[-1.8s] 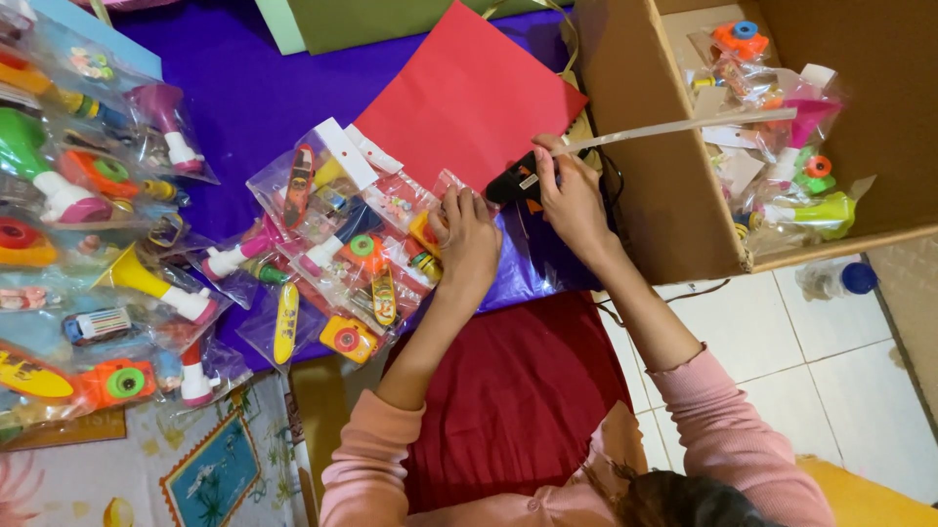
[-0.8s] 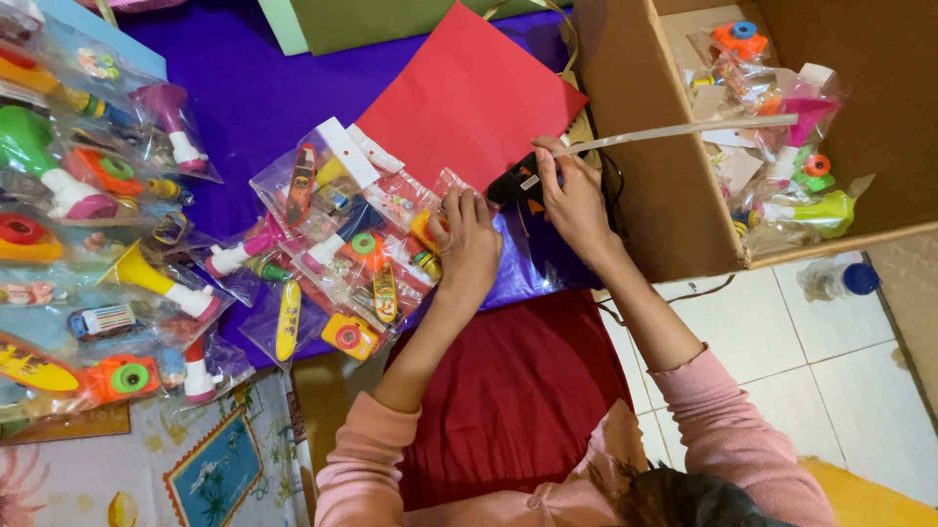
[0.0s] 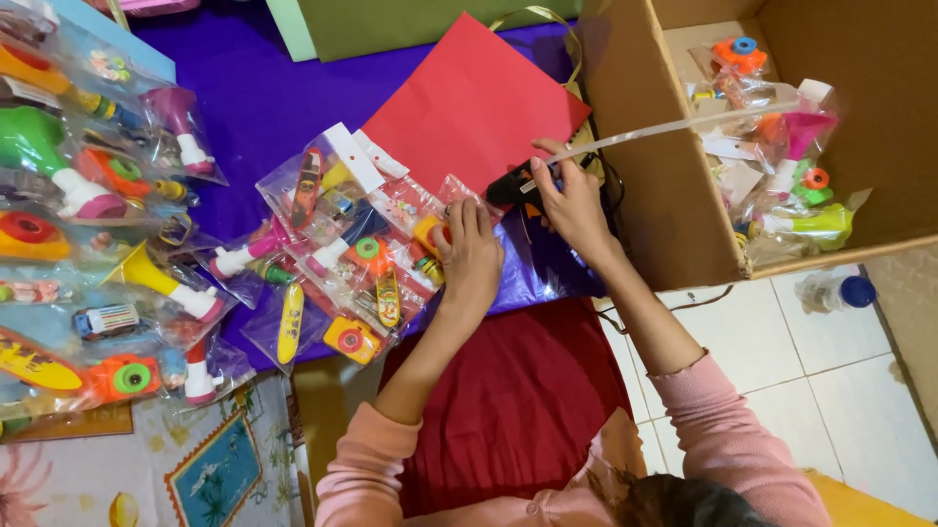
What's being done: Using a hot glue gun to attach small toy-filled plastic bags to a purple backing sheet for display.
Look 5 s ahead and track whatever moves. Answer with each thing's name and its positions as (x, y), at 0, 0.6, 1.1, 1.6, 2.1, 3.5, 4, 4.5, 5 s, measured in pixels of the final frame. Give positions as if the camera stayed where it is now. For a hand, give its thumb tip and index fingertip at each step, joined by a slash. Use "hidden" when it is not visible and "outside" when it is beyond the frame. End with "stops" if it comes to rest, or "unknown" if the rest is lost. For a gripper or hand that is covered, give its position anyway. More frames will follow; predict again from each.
black hot glue gun: (520, 184) (520, 184) (520, 186) (519, 186) (521, 190) (538, 194) stops
right hand: (536, 164)/(532, 149) (535, 158)/(531, 148) (543, 157)/(529, 152) (538, 158)/(530, 157) (537, 165)/(530, 157) (557, 166)/(548, 162) stops

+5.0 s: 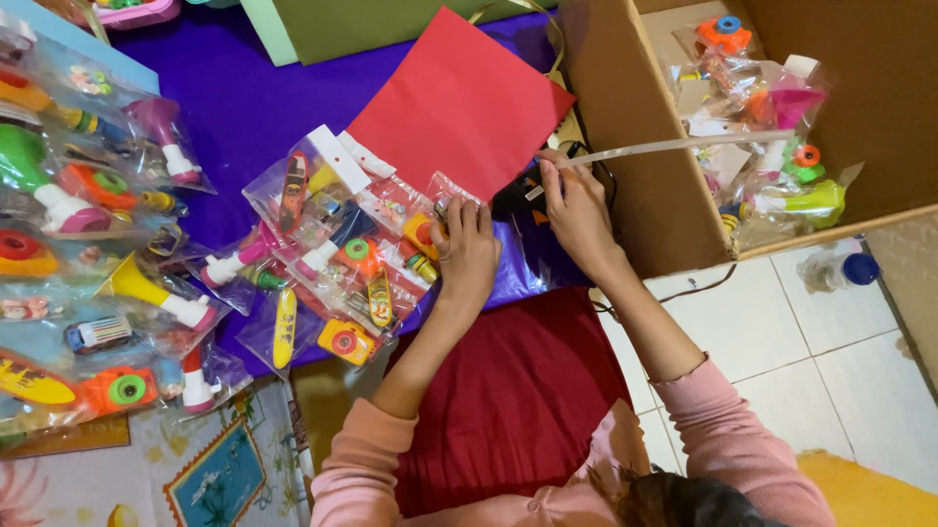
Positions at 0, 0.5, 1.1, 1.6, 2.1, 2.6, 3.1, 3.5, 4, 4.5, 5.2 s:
black hot glue gun: (526, 190) (527, 192) (528, 192) (534, 193) (557, 183) (533, 206) (517, 204) (509, 179) (492, 172) (483, 161) (500, 167)
left hand: (486, 232)/(485, 204) (485, 233)/(486, 204) (491, 244)/(482, 193) (489, 246)/(490, 204) (491, 240)/(497, 204) (499, 251)/(491, 209) (492, 239)/(491, 213) (489, 244)/(490, 232) (492, 248)/(491, 228) (502, 249)/(499, 219) (487, 243)/(488, 214)
right hand: (546, 162)/(537, 157) (548, 165)/(539, 159) (547, 166)/(541, 158) (550, 168)/(541, 156) (550, 192)/(570, 154) (525, 223)/(532, 188) (514, 219)/(513, 188) (504, 194)/(503, 171) (495, 177)/(499, 168) (490, 165)/(488, 130) (501, 173)/(505, 145)

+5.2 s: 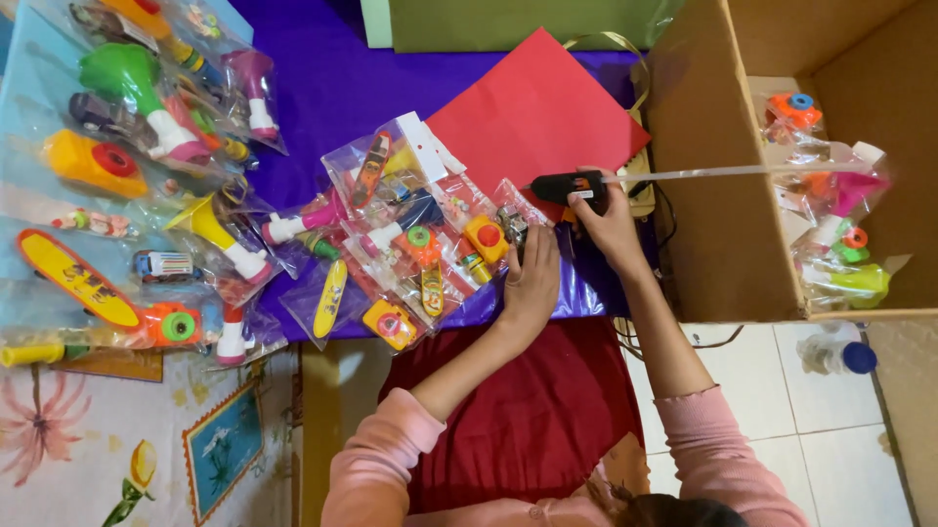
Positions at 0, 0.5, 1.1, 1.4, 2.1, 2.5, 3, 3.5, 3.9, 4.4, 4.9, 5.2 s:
black hot glue gun: (573, 187) (573, 192) (578, 197) (581, 198) (577, 198) (574, 188) (578, 190) (577, 190) (590, 176) (590, 172) (569, 171) (569, 146)
clear bag with red-black toy skateboard: (375, 165) (375, 165) (375, 165) (390, 168) (370, 159) (388, 197) (404, 200) (423, 204) (462, 214) (497, 216) (487, 215) (485, 191)
left hand: (545, 258)/(552, 230) (501, 226)/(501, 213) (362, 181)/(325, 176) (367, 179)/(341, 172) (346, 192)/(312, 169) (373, 241)/(340, 218) (384, 244)/(356, 222) (405, 246)/(360, 222) (446, 233)/(437, 205) (472, 239)/(462, 215) (472, 244)/(464, 215) (461, 208)/(458, 187)
right hand: (573, 194)/(582, 167) (573, 200)/(582, 186) (579, 203)/(591, 196) (582, 203)/(592, 193) (578, 204)/(584, 198) (575, 192)/(589, 184) (570, 201)/(597, 192) (576, 202)/(588, 190) (569, 190)/(576, 198) (549, 203)/(565, 199) (536, 201)/(547, 201) (536, 175)/(549, 173)

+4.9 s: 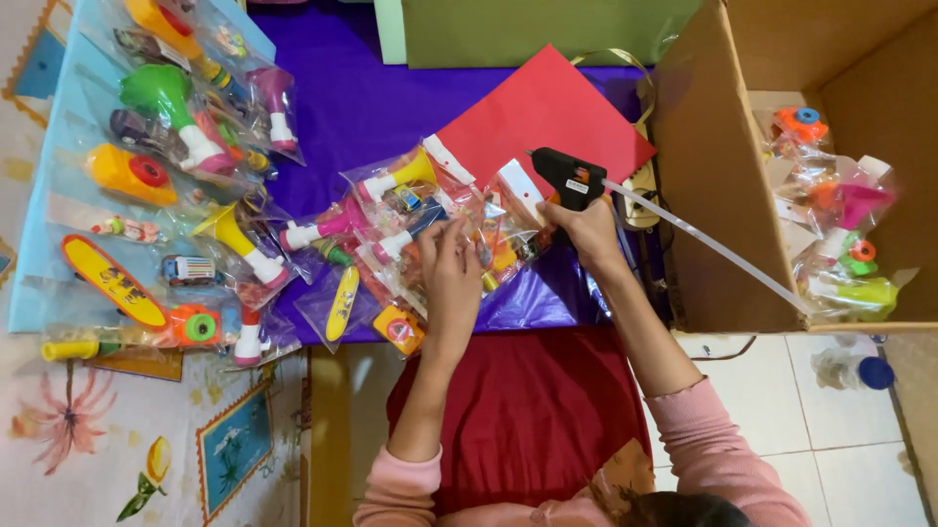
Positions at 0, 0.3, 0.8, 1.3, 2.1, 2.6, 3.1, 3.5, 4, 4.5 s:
black hot glue gun: (572, 177) (572, 153) (530, 155) (533, 155) (550, 153) stops
clear bag with red-black toy skateboard: (491, 220) (490, 196) (471, 196) (471, 201) stops
left hand: (476, 247)/(469, 219) (466, 212)/(463, 192) (493, 191)/(486, 170) (495, 203)/(493, 182) (499, 212)/(492, 188) (496, 215)/(494, 188) (495, 204)/(497, 190) (503, 195)/(515, 185) (504, 193)/(513, 190) (499, 207)/(504, 195)
right hand: (539, 206)/(550, 206) (540, 181)/(552, 179) (508, 181)/(525, 179) (514, 172)/(531, 168) (541, 160)/(548, 187) (541, 159)/(547, 182) (536, 156)/(544, 181) stops

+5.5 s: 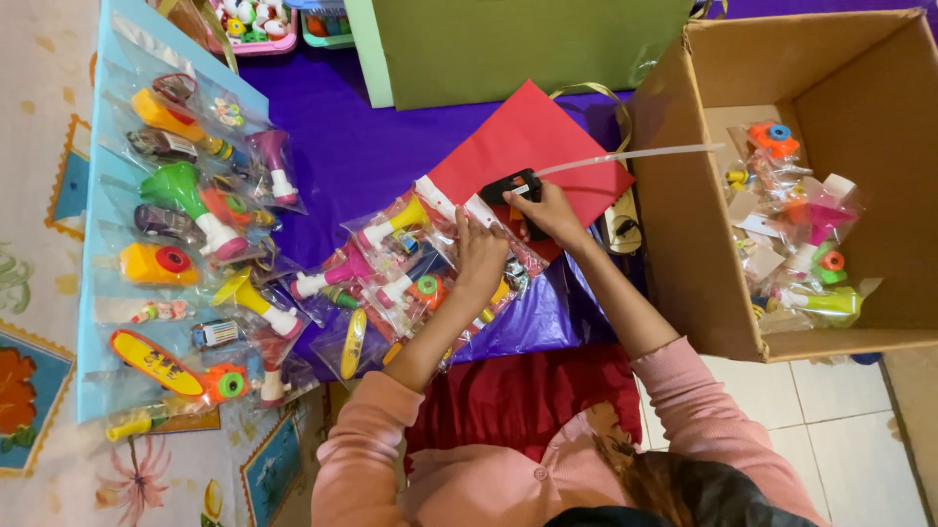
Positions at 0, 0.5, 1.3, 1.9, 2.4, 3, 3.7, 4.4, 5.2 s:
left hand: (488, 235)/(491, 227) (488, 233)/(490, 227) (487, 233)/(491, 225) (486, 236)/(486, 222) (483, 233)/(476, 202) (494, 249)/(474, 209) (483, 244)/(472, 209) (484, 243)/(468, 205) (487, 242)/(468, 202)
right hand: (505, 195)/(517, 199) (557, 153)/(530, 158) (546, 159)/(525, 151) (540, 164)/(521, 160) (537, 164)/(518, 162) (535, 167)/(518, 169) (528, 171)/(518, 158) (545, 169)/(535, 149) (541, 166)/(533, 144)

